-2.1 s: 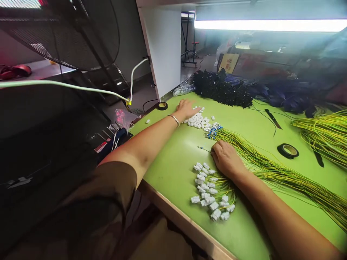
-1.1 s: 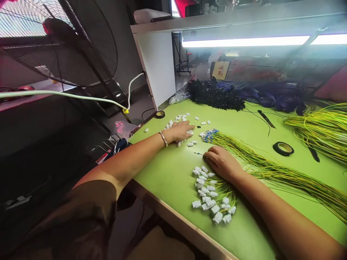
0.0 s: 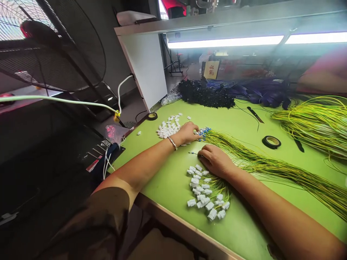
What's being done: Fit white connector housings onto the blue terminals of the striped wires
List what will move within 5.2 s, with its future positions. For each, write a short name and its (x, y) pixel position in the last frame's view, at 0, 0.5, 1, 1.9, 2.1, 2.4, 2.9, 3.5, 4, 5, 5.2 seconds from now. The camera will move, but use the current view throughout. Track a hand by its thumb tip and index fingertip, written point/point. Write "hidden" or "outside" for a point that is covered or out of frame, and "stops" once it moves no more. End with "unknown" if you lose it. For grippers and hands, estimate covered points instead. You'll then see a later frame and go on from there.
white connector housing: hidden (185, 132) (187, 138) (198, 146) (200, 147) (200, 147) (201, 150) (203, 151) (203, 149) (203, 151) (204, 152)
yellow-green wire with blue terminals: (197, 154) (199, 154) (202, 152) (207, 149) (206, 151) stops
left hand: (200, 137)/(198, 132) (190, 137)/(189, 135) (191, 138)/(193, 133) (202, 149)/(201, 144) (202, 150)/(202, 145) (202, 150)/(202, 145) (203, 152)/(203, 148) stops
right hand: (200, 157)/(199, 157) (200, 156)/(200, 157) (204, 151)/(204, 153) (207, 150)/(208, 155) (206, 152)/(208, 158) (206, 152)/(208, 159) (205, 153)/(210, 160) (205, 150)/(209, 157) (205, 149)/(211, 155) (203, 149)/(209, 156) (202, 150)/(210, 158)

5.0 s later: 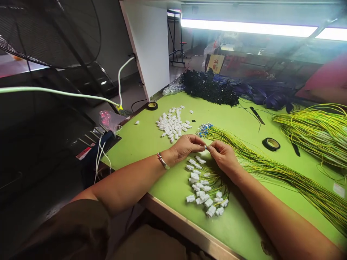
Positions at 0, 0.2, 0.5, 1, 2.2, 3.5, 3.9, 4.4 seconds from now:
white connector housing: (206, 147) (206, 148) (205, 146) (205, 154) hidden hidden hidden hidden
white connector housing: hidden hidden hidden hidden (191, 136) (201, 141) (202, 144) (203, 145)
yellow-green wire with blue terminals: (209, 149) (209, 150) (208, 147) (213, 156) hidden hidden hidden hidden
left hand: (208, 149)/(205, 145) (209, 150)/(205, 146) (208, 147)/(204, 143) (206, 158)/(208, 155) (192, 138)/(193, 136) (201, 141)/(201, 139) (204, 142)/(203, 141) (204, 142)/(202, 144)
right hand: (206, 146)/(211, 153) (205, 147)/(212, 155) (206, 145)/(210, 153) (212, 142)/(213, 146) (208, 146)/(208, 148) (209, 146)/(209, 152) stops

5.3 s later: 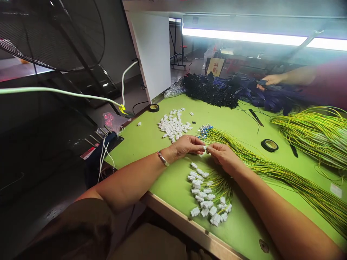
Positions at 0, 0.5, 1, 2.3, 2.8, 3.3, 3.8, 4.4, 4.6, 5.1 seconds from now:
white connector housing: hidden hidden hidden hidden hidden (191, 136) (191, 134) (200, 143) stops
left hand: (209, 148)/(206, 146) (208, 149)/(206, 146) (208, 150)/(205, 148) (208, 148)/(205, 145) (208, 151)/(206, 148) (195, 137)/(194, 139) (189, 136)/(193, 134) (203, 140)/(202, 142) (205, 141)/(202, 144) (206, 142)/(204, 137)
right hand: (205, 146)/(209, 154) (205, 146)/(211, 155) (205, 146)/(209, 154) (205, 146)/(209, 154) (208, 143)/(210, 151) (208, 145)/(208, 143) (205, 147)/(206, 149) (210, 147)/(210, 152) (210, 148)/(209, 152) (208, 149)/(207, 152)

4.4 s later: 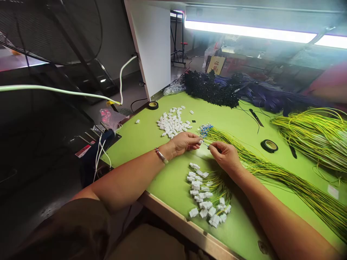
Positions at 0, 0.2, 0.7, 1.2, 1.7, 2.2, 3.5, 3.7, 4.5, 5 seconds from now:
white connector housing: (200, 142) (200, 144) (203, 143) (202, 140) (205, 144) (206, 148) (207, 151) (207, 154) hidden hidden
yellow-green wire with blue terminals: (208, 146) (209, 146) (207, 147) (210, 145) (209, 146) (210, 149) (210, 151) (215, 158) hidden hidden
left hand: (204, 139)/(202, 141) (206, 141)/(203, 143) (206, 141)/(204, 136) (206, 144)/(205, 138) (206, 147)/(206, 143) (207, 149)/(207, 146) (210, 151)/(208, 147) (209, 158)/(209, 156) (186, 132)/(190, 135) (194, 129)/(194, 128)
right hand: (210, 147)/(209, 152) (210, 147)/(209, 152) (208, 148)/(207, 152) (210, 146)/(210, 151) (210, 147)/(210, 152) (209, 149)/(209, 154) (206, 149)/(209, 154) (213, 143)/(212, 149) (202, 151)/(201, 151) (209, 147)/(204, 146)

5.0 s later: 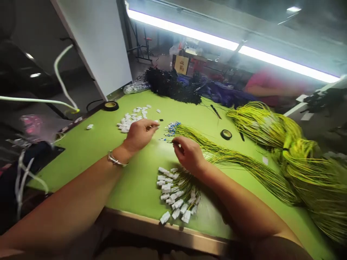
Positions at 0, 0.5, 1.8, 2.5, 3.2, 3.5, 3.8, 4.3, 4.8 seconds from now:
white connector housing: (157, 126) (168, 137) (174, 146) (177, 176) hidden hidden hidden hidden hidden
white connector housing: hidden hidden hidden hidden (152, 128) (160, 131) (170, 143) (172, 143) (173, 142)
yellow-green wire with blue terminals: (171, 142) (177, 142) (177, 147) (184, 173) hidden hidden hidden hidden hidden
left hand: (161, 128)/(162, 127) (170, 138)/(170, 134) (176, 145)/(173, 142) (171, 172)/(175, 172) (147, 134)/(152, 133) (160, 134)/(163, 132) (171, 141)/(171, 140) stops
right hand: (176, 144)/(172, 144) (180, 143)/(179, 146) (174, 146)/(178, 151) (178, 145)/(178, 144) (176, 146)/(176, 146) (178, 142)/(178, 144) (180, 143)/(180, 146) stops

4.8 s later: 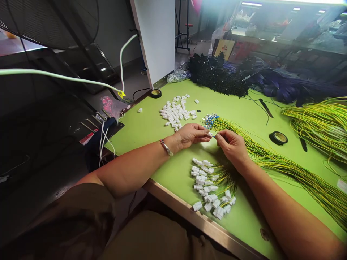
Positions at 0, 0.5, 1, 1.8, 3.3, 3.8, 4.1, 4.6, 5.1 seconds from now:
white connector housing: hidden hidden hidden hidden (204, 129) (206, 132) (206, 133) (208, 136) (208, 138)
left hand: (210, 131)/(209, 133) (212, 130)/(208, 134) (212, 131)/(208, 134) (216, 142)/(211, 144) (207, 128)/(206, 127) (208, 132)/(207, 130) (210, 133)/(207, 131) (212, 135)/(208, 134) (213, 135)/(209, 135)
right hand: (215, 136)/(216, 141) (214, 138)/(216, 142) (212, 140)/(213, 144) (216, 137)/(216, 139) (215, 134)/(214, 136) (215, 137)/(215, 143) (214, 138)/(215, 144) (212, 138)/(211, 143) (210, 139)/(210, 144)

